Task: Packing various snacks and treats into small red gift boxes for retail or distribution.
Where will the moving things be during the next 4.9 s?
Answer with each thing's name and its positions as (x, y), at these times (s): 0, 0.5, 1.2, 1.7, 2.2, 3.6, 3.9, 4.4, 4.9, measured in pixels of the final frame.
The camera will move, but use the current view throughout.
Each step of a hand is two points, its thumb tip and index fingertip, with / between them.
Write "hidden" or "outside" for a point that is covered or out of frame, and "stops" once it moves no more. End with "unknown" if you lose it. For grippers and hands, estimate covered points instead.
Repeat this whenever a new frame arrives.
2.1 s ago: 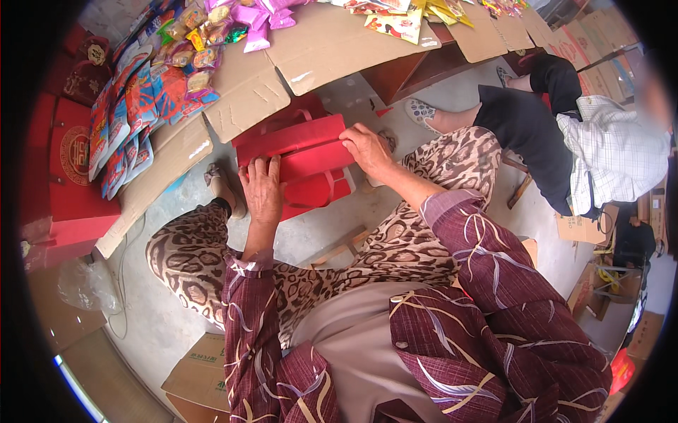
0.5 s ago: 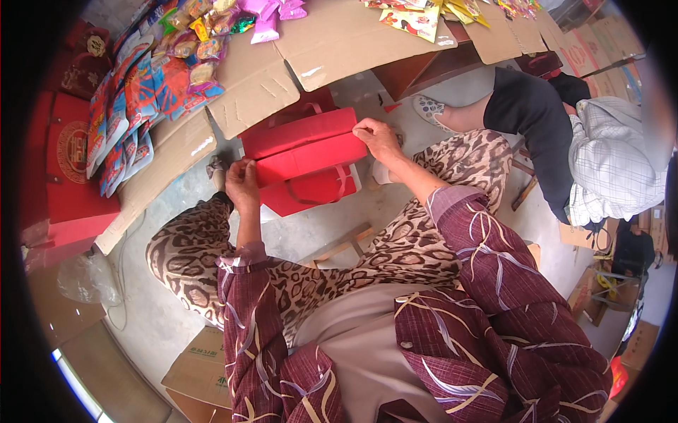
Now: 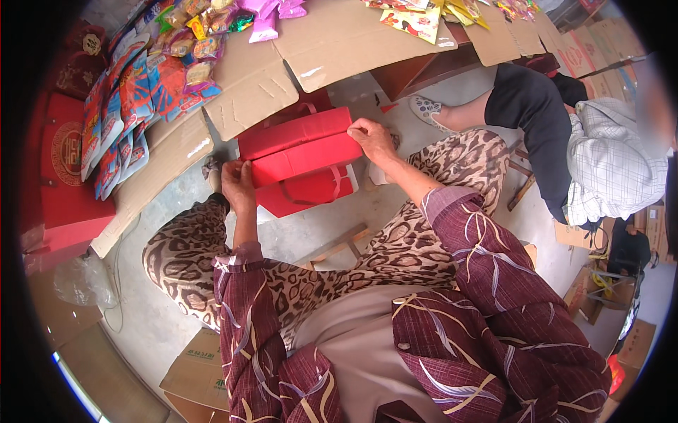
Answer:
left hand: (247, 163)/(242, 166) (261, 161)/(243, 166) (265, 164)/(248, 160) (268, 172)/(250, 169) (271, 171)/(249, 165) (245, 169)/(243, 164) (238, 176)/(246, 168) (244, 179)/(249, 170) (275, 194)/(286, 190)
right hand: (348, 132)/(350, 132) (344, 134)/(351, 132) (348, 126)/(352, 122) (348, 130)/(357, 123) (348, 131)/(357, 123) (352, 124)/(356, 122) (361, 119)/(358, 122) (352, 124)/(352, 120) (376, 132)/(381, 132)

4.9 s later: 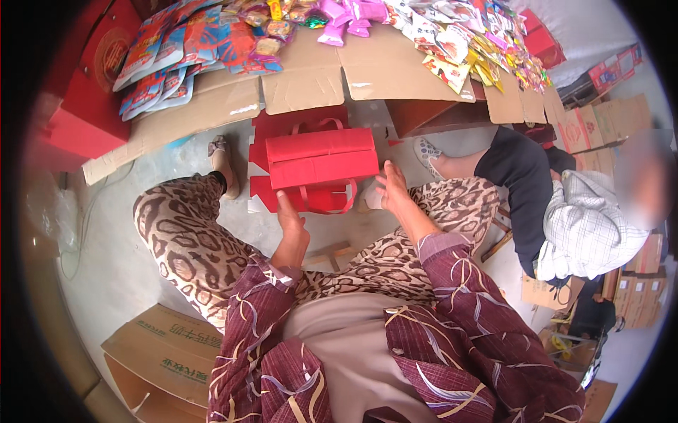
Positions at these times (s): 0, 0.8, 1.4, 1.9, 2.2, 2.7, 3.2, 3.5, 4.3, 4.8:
assembled red gift box with ribbon handles: (321, 158) (311, 155) (316, 163) (314, 173) (315, 174) (303, 226) (294, 200) (311, 216) (294, 173) (303, 175)
left hand: (277, 190)/(285, 191) (288, 172)/(297, 170) (315, 184)/(315, 173) (323, 171)/(333, 166) (345, 171)/(348, 158) (399, 241)/(364, 165) (304, 186)/(326, 174) (317, 193)/(334, 186) (306, 167)/(306, 167) (304, 166)/(302, 165)
right hand: (385, 160)/(386, 162) (367, 138)/(371, 125) (331, 137)/(342, 116) (334, 169)/(330, 146) (350, 160)/(343, 133) (378, 184)/(375, 144) (325, 228)/(319, 187) (333, 236)/(331, 213) (330, 223)/(324, 201) (413, 187)/(415, 188)

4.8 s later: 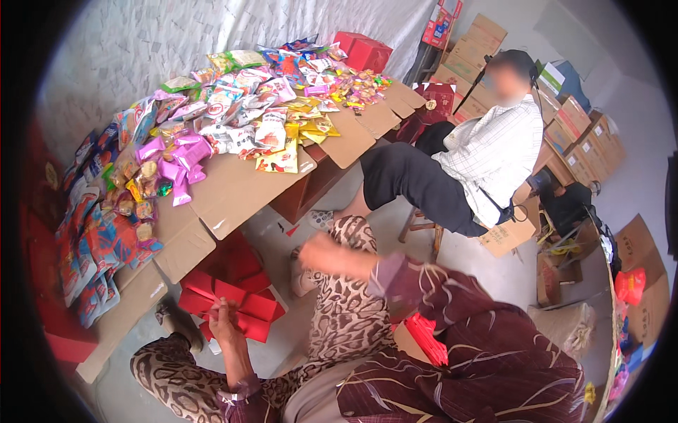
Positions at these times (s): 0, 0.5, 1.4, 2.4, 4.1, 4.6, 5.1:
assembled red gift box with ribbon handles: (228, 307) (229, 307) (232, 309) (227, 303) (213, 324) (217, 374) hidden
right hand: (313, 265)/(317, 264) (331, 251)/(331, 250) (291, 344)/(294, 338) (270, 239)/(265, 246) (294, 248)/(281, 257) (290, 254)/(277, 263) (278, 258)/(267, 267)

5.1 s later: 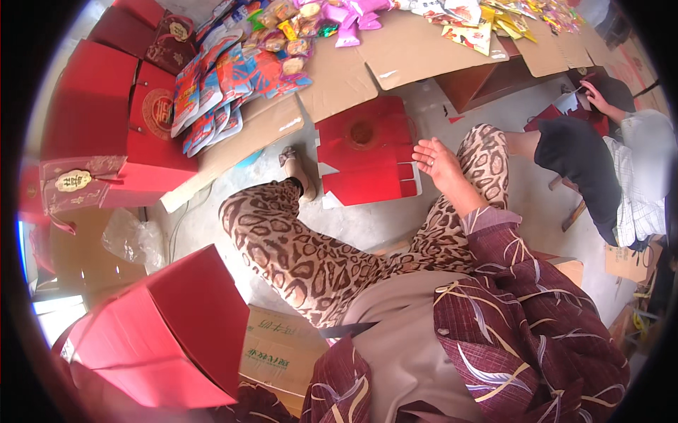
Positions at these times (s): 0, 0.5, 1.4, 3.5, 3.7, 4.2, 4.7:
assembled red gift box with ribbon handles: (159, 333) (201, 277) (242, 205) (239, 192) stops
left hand: (84, 328)/(79, 276) (127, 283)/(132, 271) (207, 201)/(208, 198) (435, 194)/(438, 171) (420, 197)/(417, 184) (418, 216)/(418, 199) (428, 217)/(421, 209)
right hand: (434, 138)/(419, 143) (436, 143)/(424, 148) (422, 161)/(415, 170) unknown

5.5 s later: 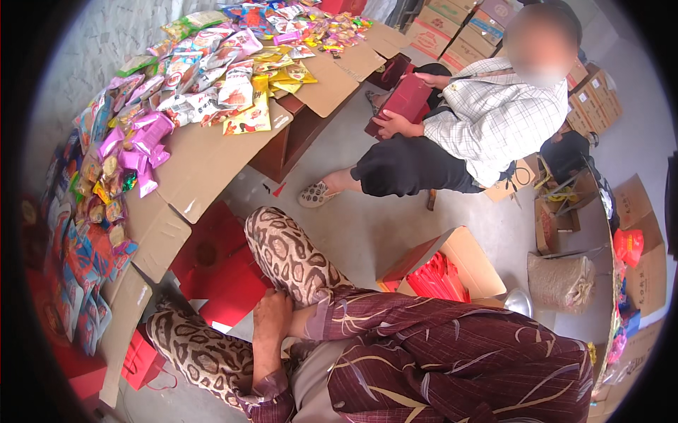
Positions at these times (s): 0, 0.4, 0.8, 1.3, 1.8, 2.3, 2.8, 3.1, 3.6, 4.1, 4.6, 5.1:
left hand: (288, 298)/(284, 301) (282, 299)/(282, 302) (281, 302)/(282, 304) (280, 306)/(281, 308) (247, 272)/(248, 270) (272, 272)/(275, 272) (284, 298)/(282, 296) (296, 304)/(293, 301) (307, 316)/(305, 312) (280, 265)/(276, 251) (277, 241)/(272, 227) (277, 241)/(269, 220)

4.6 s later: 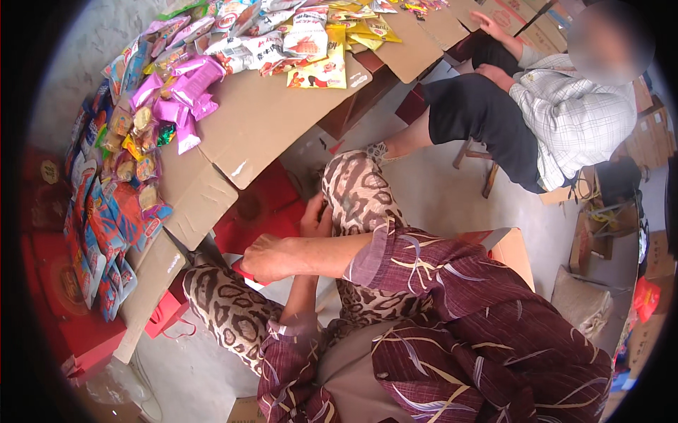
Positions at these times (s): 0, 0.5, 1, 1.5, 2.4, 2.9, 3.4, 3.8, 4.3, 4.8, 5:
red die-cut gift box blank: (263, 222) (263, 222) (263, 222) (263, 222) (263, 222) (262, 236) (264, 235) (265, 231) (281, 224) (288, 228) (288, 225)
left hand: (335, 212)/(331, 195) (335, 211)/(331, 188) (334, 207)/(329, 197) (345, 224)/(337, 207) (256, 269)/(251, 266) (254, 267)/(242, 267) (250, 266)/(242, 264) (244, 263)/(241, 264) (275, 254)/(270, 254) (320, 258)/(314, 256) (322, 270)/(316, 266)
right hand: (265, 272)/(266, 267) (268, 272)/(268, 268) (271, 269)/(272, 267) (278, 273)/(275, 269) (307, 235)/(307, 229) (301, 242)/(301, 235) (299, 243)/(299, 237) (297, 243)/(294, 233) (278, 233)/(280, 203) (313, 213)/(313, 200) (322, 214)/(319, 205)

